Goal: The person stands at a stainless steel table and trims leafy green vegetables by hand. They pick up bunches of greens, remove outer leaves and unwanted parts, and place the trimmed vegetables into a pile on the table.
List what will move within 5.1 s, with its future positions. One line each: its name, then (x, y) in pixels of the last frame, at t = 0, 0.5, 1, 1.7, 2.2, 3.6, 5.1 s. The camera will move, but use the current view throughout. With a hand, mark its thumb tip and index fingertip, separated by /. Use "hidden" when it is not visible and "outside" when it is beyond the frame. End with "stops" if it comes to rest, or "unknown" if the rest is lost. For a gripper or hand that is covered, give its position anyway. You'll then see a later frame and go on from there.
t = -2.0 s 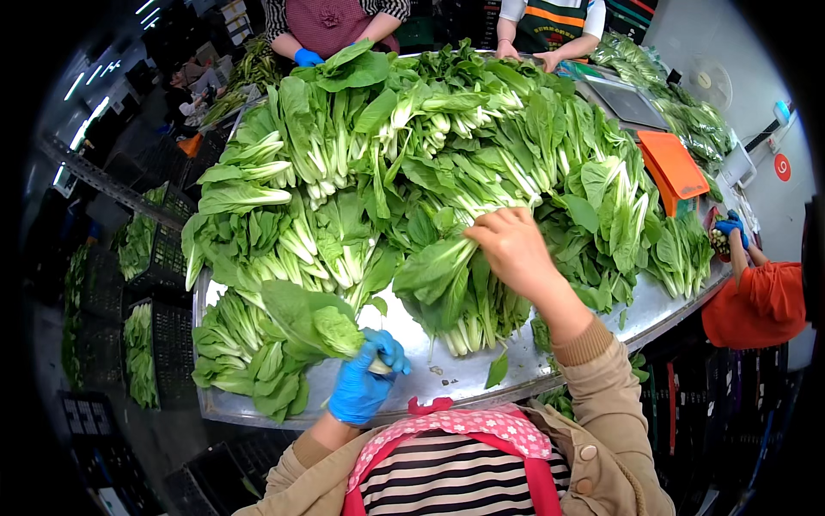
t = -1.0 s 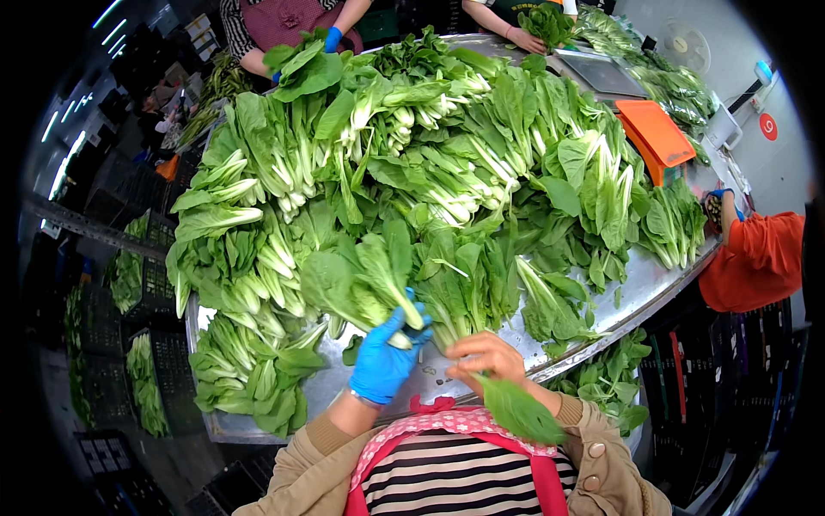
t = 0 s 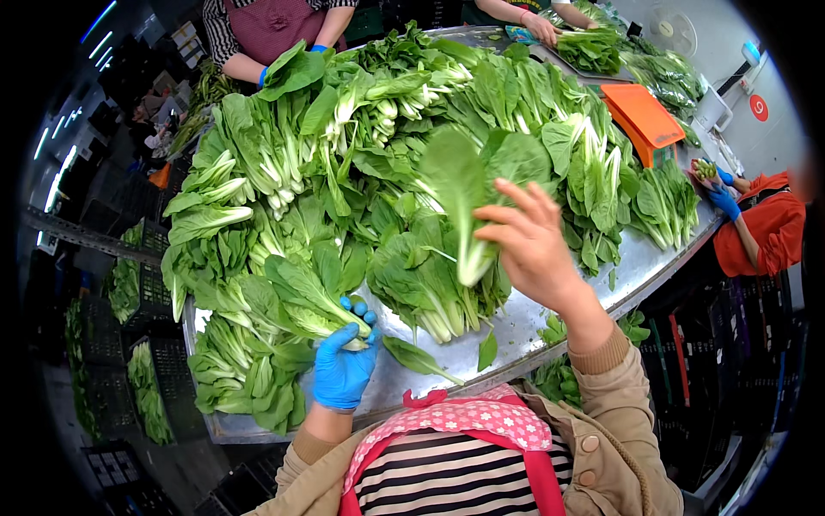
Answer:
bunch of bok choy: (303, 301) (318, 285) (336, 290) (329, 283) (347, 276) (320, 304) (375, 292)
large bok choy plant: (480, 200) (475, 195) (503, 209) (379, 241) (371, 252) (331, 289) (389, 277)
left hand: (352, 329)/(346, 301) (361, 310)/(361, 302) (385, 316)/(393, 301) (406, 313)/(398, 296) (408, 317)/(407, 294) (366, 335)/(375, 320) (418, 336)/(420, 313)
right hand: (511, 242)/(489, 233) (456, 255)/(486, 259) (486, 284)/(471, 281) (434, 325)/(432, 314) (431, 327)/(427, 311) (475, 294)/(484, 270) (496, 304)/(507, 301)

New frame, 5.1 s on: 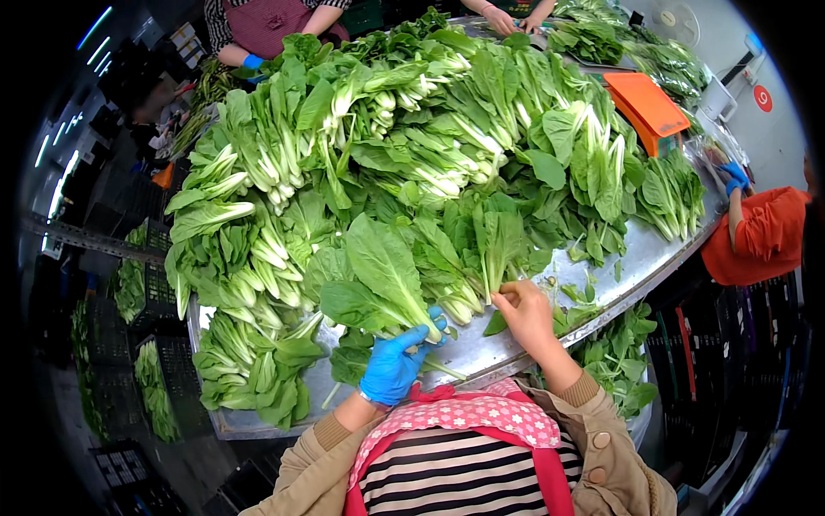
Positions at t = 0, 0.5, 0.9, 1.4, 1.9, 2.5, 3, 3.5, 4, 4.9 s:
bunch of bok choy: (376, 286) (374, 287) (373, 287) (308, 290) (313, 296) (361, 290) (311, 294) (287, 305) (299, 300) (342, 291)
slender bok choy plant: (499, 245) (501, 234) (390, 274) hidden hidden hidden hidden hidden hidden hidden
slender bok choy plant: hidden hidden hidden (487, 245) (482, 244) (382, 279) (346, 270) (320, 268) hidden hidden
bok choy plant: hidden hidden hidden hidden hidden hidden (423, 274) (414, 280) (450, 228) (361, 269)
left hand: (421, 331)/(422, 307) (421, 336)/(418, 308) (422, 331)/(419, 311) (353, 323)/(364, 302) (362, 332)/(368, 307) (411, 338)/(407, 316) (349, 319)/(359, 312) (332, 349)/(347, 329) (343, 340)/(359, 317) (378, 336)/(388, 316)
right hand: (499, 297)/(511, 294) (499, 294)/(494, 290) (441, 347)/(445, 328) (468, 347)/(467, 333) (492, 302)/(487, 294) (442, 337)/(440, 325) (437, 365)/(435, 349) (462, 315)/(470, 300) (461, 299)/(463, 281) (427, 350)/(432, 338)

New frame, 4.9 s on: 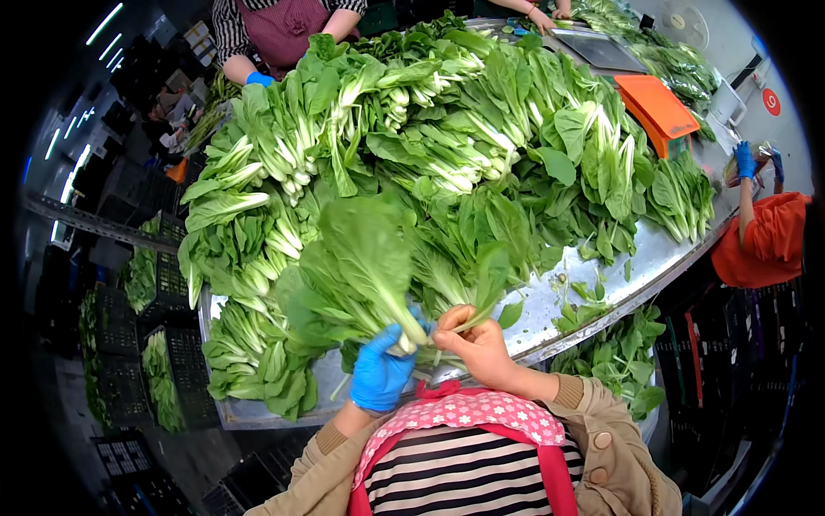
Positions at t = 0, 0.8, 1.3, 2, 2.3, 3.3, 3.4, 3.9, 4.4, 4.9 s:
bunch of bok choy: (355, 281) (297, 275) (316, 284) (332, 277) (332, 258) (670, 206) (658, 204) (672, 200) (672, 207) (672, 207)
bok choy plant: (374, 261) (302, 261) (326, 264) hidden hidden hidden hidden hidden hidden hidden
bok choy plant: (441, 264) (431, 264) (452, 218) (363, 252) hidden hidden hidden hidden hidden hidden
left hand: (389, 326)/(399, 307) (333, 318)/(342, 293) (355, 322)/(359, 300) (375, 316)/(374, 297) (374, 311)/(346, 289) (368, 312)/(357, 284) (362, 318)/(352, 294) (427, 355)/(426, 323) (415, 353)/(395, 329) (397, 323)/(396, 311)
right hand: (437, 341)/(443, 330) (472, 310)/(476, 306) (464, 296)/(475, 284) (411, 339)/(399, 314) (405, 354)/(409, 297) (658, 246)/(684, 223) (653, 249)/(678, 225) (669, 240)/(697, 211) (458, 322)/(463, 319) (475, 301)/(476, 299)

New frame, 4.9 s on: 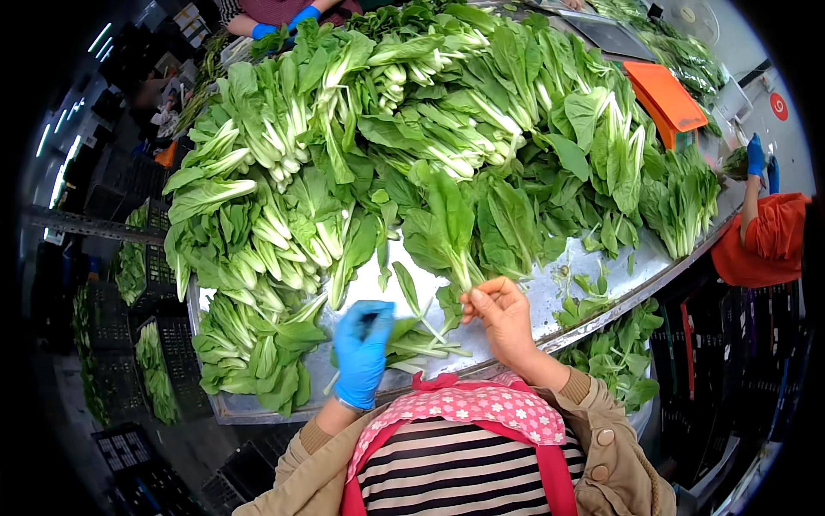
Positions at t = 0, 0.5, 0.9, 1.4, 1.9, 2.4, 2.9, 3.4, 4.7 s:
bunch of bok choy: (447, 230) (380, 277) (355, 283) (348, 273) (326, 285) (307, 308) (359, 273) stops
small bok choy plant: hidden (443, 247) (456, 231) (354, 260) (330, 269) hidden hidden hidden hidden
broad-leaved bok choy plant: hidden hidden hidden (443, 246) (445, 244) (454, 213) (374, 261) (360, 269) hidden
left hand: (392, 318)/(391, 305) (406, 311)/(420, 300) (410, 310)/(419, 300) (380, 297)/(388, 287) (363, 307)/(370, 288) (375, 322)/(372, 307) (405, 306)/(417, 292) (400, 317)/(406, 287) (409, 311)/(412, 281)
right hand: (475, 295)/(475, 293) (484, 291)/(492, 286) (471, 296)/(464, 298) (455, 333)/(463, 325) (473, 304)/(481, 301) (491, 294)/(499, 286) (535, 268)/(542, 245) (539, 262)/(545, 259) (528, 306)/(531, 285)

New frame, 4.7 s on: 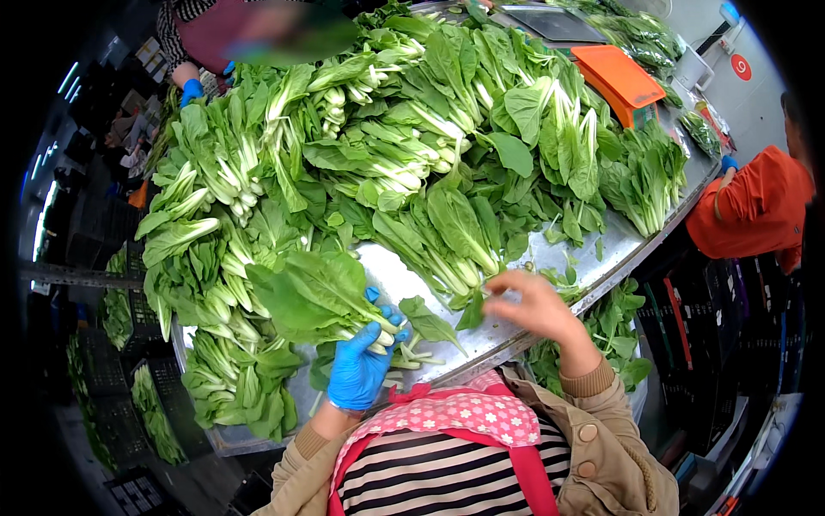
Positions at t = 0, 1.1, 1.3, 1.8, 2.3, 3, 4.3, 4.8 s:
bunch of bok choy: (320, 297) (327, 300) (324, 302) (333, 295) (278, 275) (317, 289) (311, 295) (319, 289)
bok choy plant: (462, 228) (491, 218) (469, 238) (355, 281) (276, 271) (326, 279) (329, 280) hidden
bok choy plant: hidden hidden hidden (437, 252) (437, 252) (437, 250) (398, 232) (329, 280)
left hand: (373, 327)/(374, 298) (375, 328)/(377, 306) (374, 328)/(376, 305) (385, 326)/(387, 314) (295, 308)/(316, 288) (371, 331)/(374, 305) (363, 316)/(372, 307) (377, 326)/(372, 305)
right hand: (493, 307)/(495, 286) (506, 268)/(494, 260) (466, 300)/(459, 283) (413, 343)/(417, 321) (420, 368)/(416, 353) (467, 293)/(465, 277) (456, 280)/(450, 273) (404, 340)/(401, 325)

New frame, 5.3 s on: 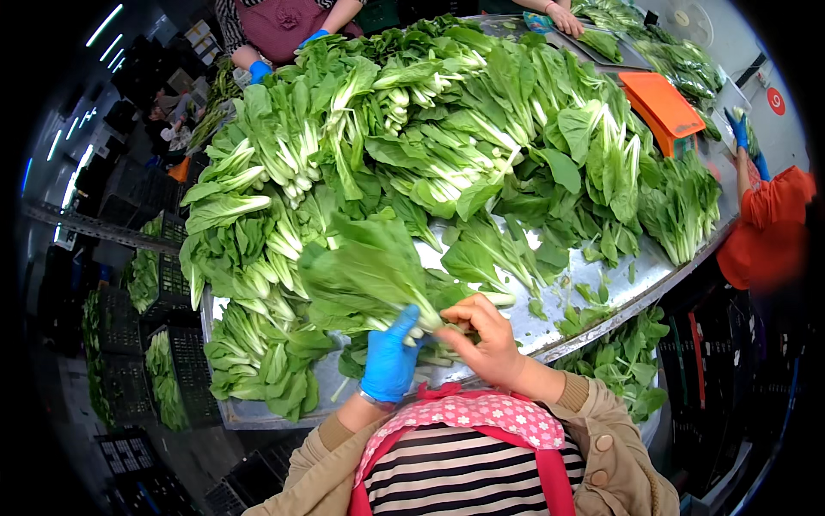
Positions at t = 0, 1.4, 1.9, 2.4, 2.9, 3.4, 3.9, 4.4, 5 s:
bunch of bok choy: (367, 277) (266, 283) (293, 281) (339, 289) (372, 277) (373, 272) (346, 289) (317, 269) (308, 271)
bok choy plant: (380, 268) (281, 264) (307, 268) (349, 280) hidden hidden hidden hidden hidden
large bok choy plant: hidden (446, 299) (485, 226) (488, 237) (424, 252) (424, 250) (424, 247) (337, 251) (342, 249)
small bok choy plant: hidden hidden hidden hidden (501, 250) (501, 250) (501, 250) (501, 250) (491, 227)
left hand: (415, 313)/(418, 308) (312, 309)/(320, 320) (335, 318)/(343, 306) (392, 336)/(410, 297) (405, 322)/(408, 306) (386, 330)/(396, 319) (380, 331)/(399, 310) (330, 310)/(348, 287) (340, 331)/(354, 294)
right hand: (441, 337)/(446, 318) (477, 345)/(476, 326) (509, 286)/(506, 282) (487, 300)/(493, 287) (450, 342)/(451, 329) (436, 322)/(429, 323) (443, 324)/(442, 322) (447, 352)/(449, 344) (516, 289)/(519, 282)

